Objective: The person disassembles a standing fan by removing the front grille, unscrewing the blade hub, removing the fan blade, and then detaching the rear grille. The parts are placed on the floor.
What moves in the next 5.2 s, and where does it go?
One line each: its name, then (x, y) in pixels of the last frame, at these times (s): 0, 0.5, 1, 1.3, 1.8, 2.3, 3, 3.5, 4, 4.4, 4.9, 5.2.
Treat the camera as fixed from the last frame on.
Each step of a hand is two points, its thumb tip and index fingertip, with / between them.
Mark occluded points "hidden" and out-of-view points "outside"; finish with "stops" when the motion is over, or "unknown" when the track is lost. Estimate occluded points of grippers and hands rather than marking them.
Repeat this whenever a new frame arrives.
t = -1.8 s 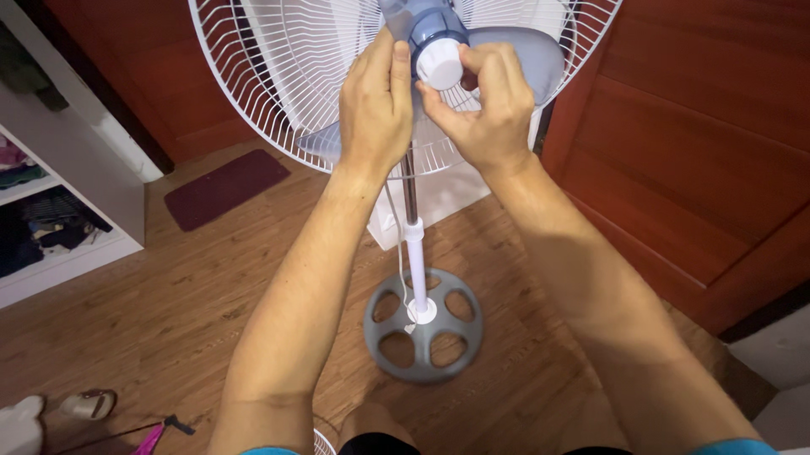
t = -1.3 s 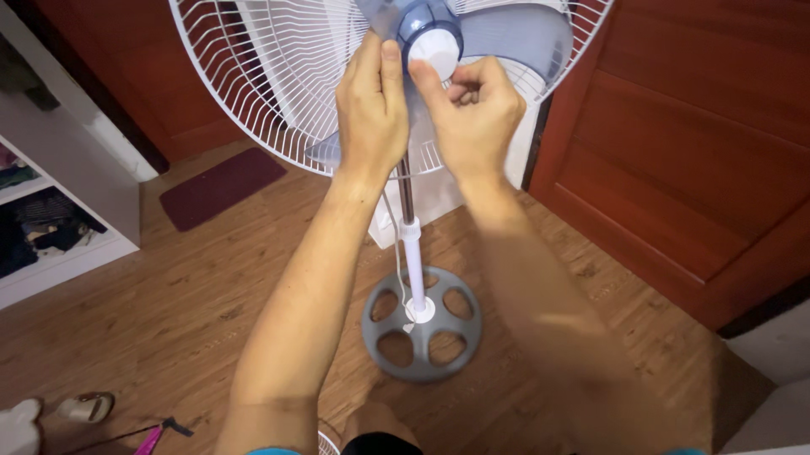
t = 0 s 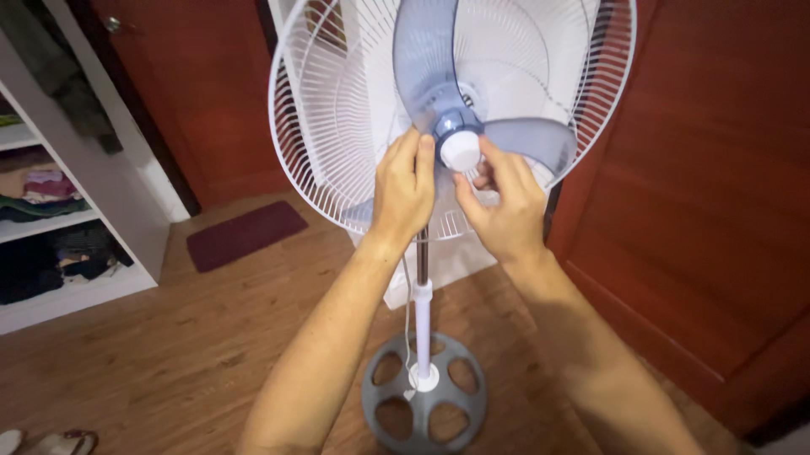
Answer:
white blade cap: (461, 150) (457, 151) (458, 154) (459, 154) (459, 154) (458, 155) (455, 157) (456, 156) (456, 156) (455, 156) (465, 168) (483, 180)
translucent blue fan blade: (456, 126) (451, 127) (451, 129) (453, 129) (452, 129) (451, 130) (452, 127) (450, 130) (450, 132) (448, 131) (450, 139) (451, 147)
left hand: (424, 137)/(431, 116) (423, 138)/(428, 118) (423, 139)/(429, 120) (424, 141)/(427, 117) (424, 142)/(426, 117) (424, 142)/(427, 128) (428, 143)/(428, 139) (425, 142)/(425, 138) (423, 143)/(425, 137) (423, 142)/(425, 137) (421, 144)/(423, 127) (435, 146)/(429, 119)
right hand: (461, 177)/(482, 140) (448, 177)/(474, 152) (447, 176)/(474, 127) (440, 169)/(474, 146) (457, 180)/(486, 130) (450, 179)/(479, 139) (457, 177)/(461, 135) (443, 171)/(470, 141) (452, 179)/(474, 145) (446, 181)/(473, 131) (446, 178)/(484, 153) (464, 188)/(495, 152)

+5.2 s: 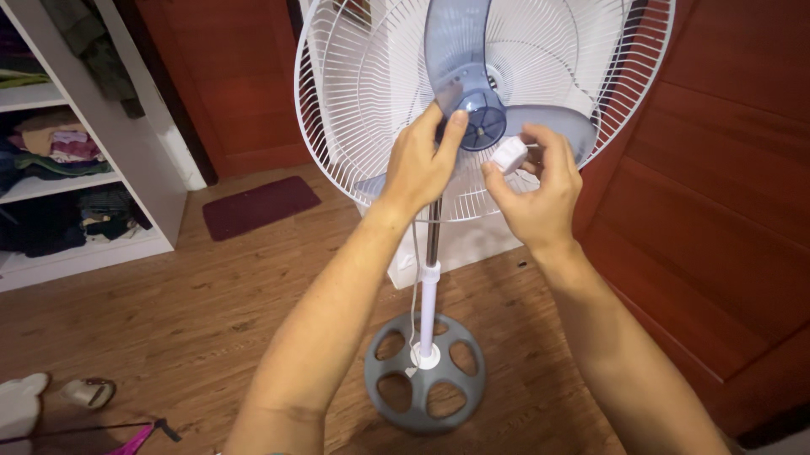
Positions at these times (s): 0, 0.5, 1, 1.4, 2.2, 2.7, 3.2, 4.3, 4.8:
white blade cap: (509, 155) (502, 175) (505, 183) (516, 199) (391, 362) outside outside outside outside
translucent blue fan blade: (478, 120) (480, 122) (480, 125) (484, 137) (341, 343) outside outside outside outside
left hand: (463, 118)/(458, 90) (480, 145)/(466, 94) (479, 144)/(466, 97) (475, 156)/(470, 104) (354, 350)/(333, 316) outside outside outside outside
right hand: (489, 162)/(523, 127) (487, 184)/(493, 136) (486, 193)/(496, 145) (497, 206)/(511, 161) (408, 377)/(405, 338) outside outside outside outside

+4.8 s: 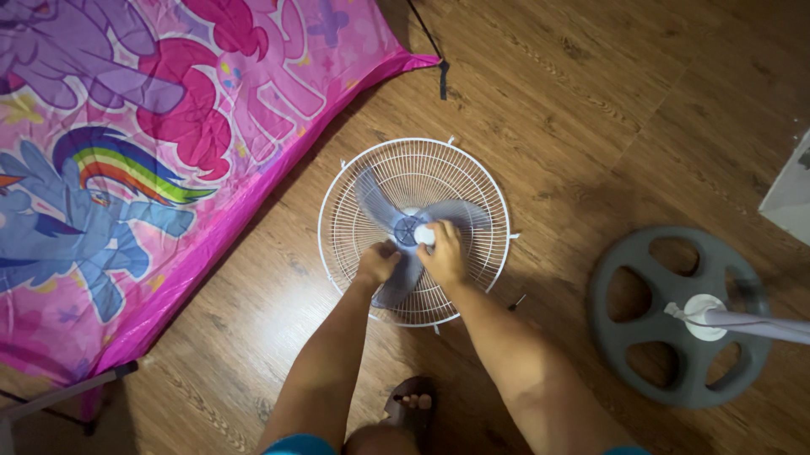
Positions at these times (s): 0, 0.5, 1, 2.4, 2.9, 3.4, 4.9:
white blade cap: (424, 235) (417, 235) (422, 265) stops
translucent blue fan blade: (406, 231) (410, 233) (432, 295) stops
left hand: (398, 254)/(391, 250) (400, 257)/(391, 253) (538, 244)/(509, 237) unknown
right hand: (422, 244)/(429, 227) (424, 249)/(433, 224) (613, 301)/(638, 291) unknown

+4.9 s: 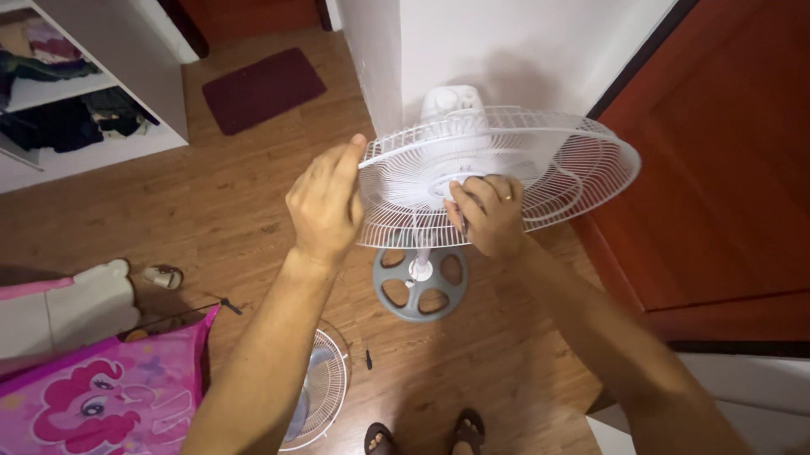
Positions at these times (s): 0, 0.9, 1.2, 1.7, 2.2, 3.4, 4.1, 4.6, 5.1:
white grille lock nut: (458, 193) (458, 196) (461, 196) (463, 197) (459, 195) (446, 197) (452, 202) stops
left hand: (345, 171)/(356, 136) (366, 189)/(376, 158) (358, 188)/(370, 159) (361, 193)/(370, 161) (366, 193)/(374, 157) (380, 184)/(372, 158) (359, 191)/(374, 157) stops
right hand: (453, 205)/(454, 191) (450, 191)/(453, 195) (449, 192)/(463, 195) (447, 196)/(467, 201) (440, 197)/(470, 197) (463, 192)/(437, 206) (435, 203)/(458, 203) (460, 197)/(448, 201) (468, 203)/(466, 204)

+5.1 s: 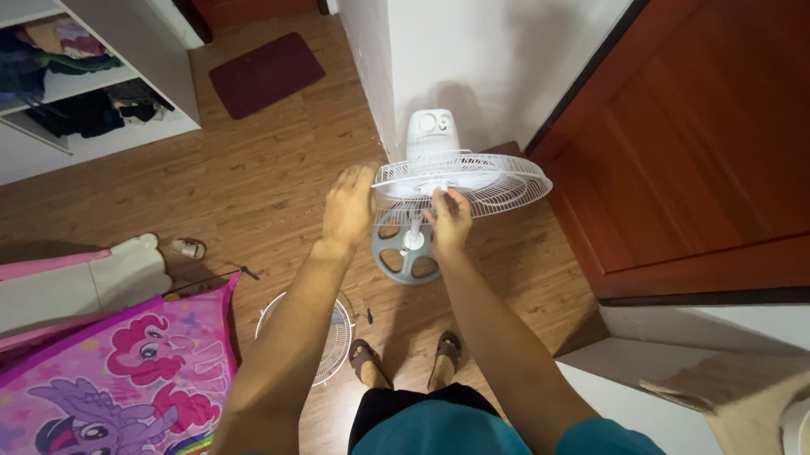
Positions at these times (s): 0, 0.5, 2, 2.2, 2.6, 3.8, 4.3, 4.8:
right hand: (447, 192)/(446, 192) (445, 192)/(441, 197) (443, 189)/(442, 191) (433, 189)/(439, 190) (450, 188)/(431, 191) (431, 188)/(441, 189) (443, 187)/(437, 190) (450, 190)/(428, 195)

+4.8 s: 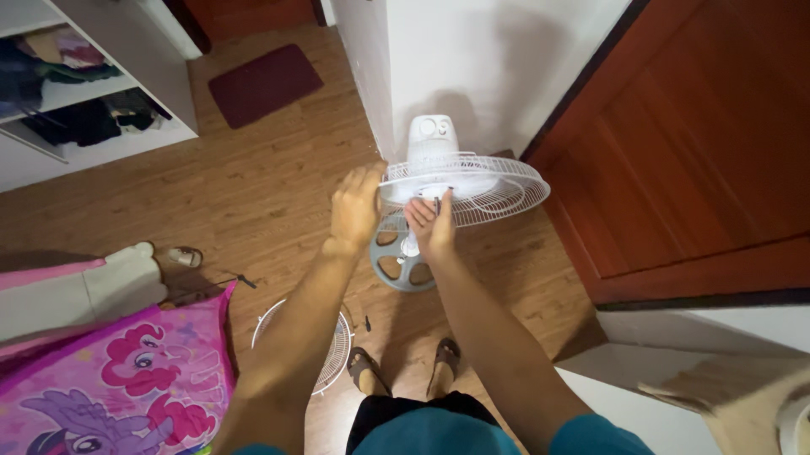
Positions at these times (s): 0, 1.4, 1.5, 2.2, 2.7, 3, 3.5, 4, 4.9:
right hand: (448, 194)/(427, 198) (441, 190)/(430, 190) (436, 189)/(435, 190) (424, 196)/(441, 193) (419, 189)/(437, 195) (418, 189)/(439, 192) (415, 189)/(437, 192) (434, 183)/(434, 189) (426, 188)/(433, 190)

